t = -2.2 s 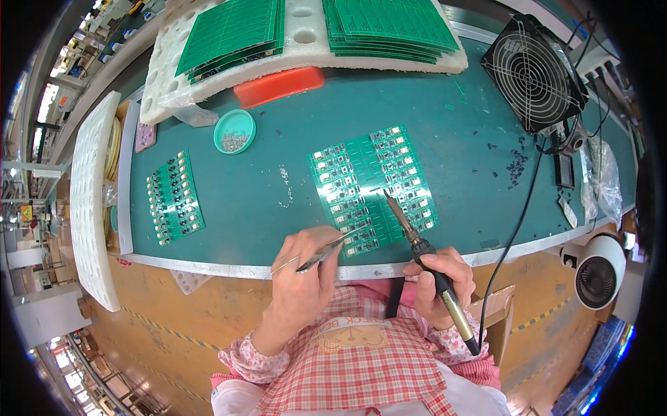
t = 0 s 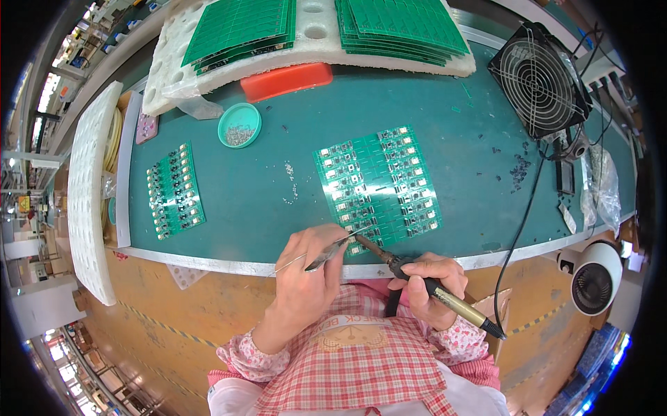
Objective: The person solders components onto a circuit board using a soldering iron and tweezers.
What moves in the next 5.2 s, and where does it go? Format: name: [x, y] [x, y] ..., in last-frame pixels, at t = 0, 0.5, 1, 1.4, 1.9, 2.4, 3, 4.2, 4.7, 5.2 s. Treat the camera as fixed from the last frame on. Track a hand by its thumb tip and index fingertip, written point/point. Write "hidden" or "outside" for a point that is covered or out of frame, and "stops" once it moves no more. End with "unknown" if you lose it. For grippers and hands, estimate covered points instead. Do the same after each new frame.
soldering iron: [411, 274] [405, 276] [423, 275] [432, 265] [434, 261] [433, 261] [437, 267] [438, 288] [437, 291] [418, 282]
metal tweezers: hidden [328, 253] [330, 253] [312, 254] [279, 217] [281, 218] [291, 239] [328, 263] stops
thin solder wire: hidden [290, 263] [292, 264] [284, 263] [297, 197] [299, 198] [265, 249] [292, 274] stops
right hand: [405, 277]/[407, 266] [396, 282]/[404, 272] [416, 282]/[423, 271] [427, 276]/[431, 262] [430, 273]/[433, 259] [431, 274]/[434, 259] [433, 280]/[437, 264] [439, 305]/[439, 287] [437, 312]/[435, 295] [410, 284]/[416, 276]

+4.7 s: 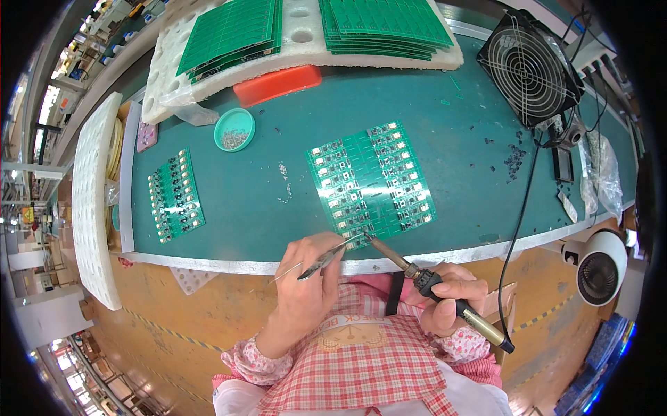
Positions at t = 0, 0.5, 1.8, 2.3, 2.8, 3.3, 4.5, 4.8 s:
soldering iron: [432, 284] [414, 275] [419, 280] [406, 238] [397, 223] [399, 225] [416, 241] [415, 242]
metal tweezers: [324, 260] [324, 259] hidden [306, 266] [282, 237] [283, 238] [284, 249] [285, 248]
thin solder wire: [289, 270] [288, 271] hidden [276, 273] [303, 217] [304, 221] [303, 231] [304, 230]
right hand: [433, 305]/[430, 288] [406, 278]/[411, 269] [407, 286]/[415, 277] [387, 254]/[388, 238] [381, 241]/[379, 218] [383, 242]/[381, 221] [399, 249]/[403, 237] [399, 248]/[403, 236]

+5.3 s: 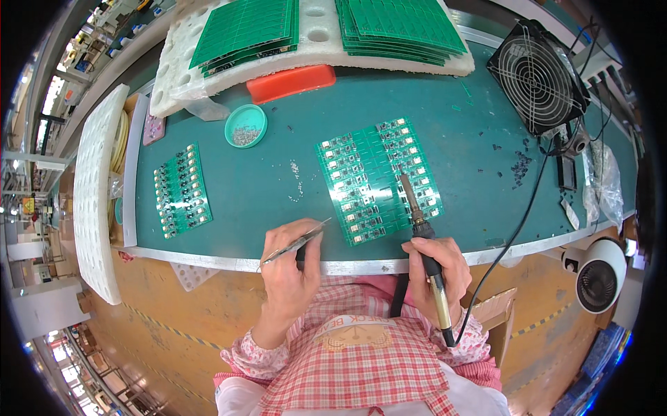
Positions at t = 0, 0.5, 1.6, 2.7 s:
soldering iron: [426, 243] hidden [433, 290] [426, 296]
metal tweezers: [294, 244] [320, 258] [327, 268] hidden
thin solder wire: [316, 227] [294, 266] [297, 276] hidden
left hand: [314, 238]/[315, 227] [335, 248]/[339, 238] [344, 258]/[346, 246] unknown

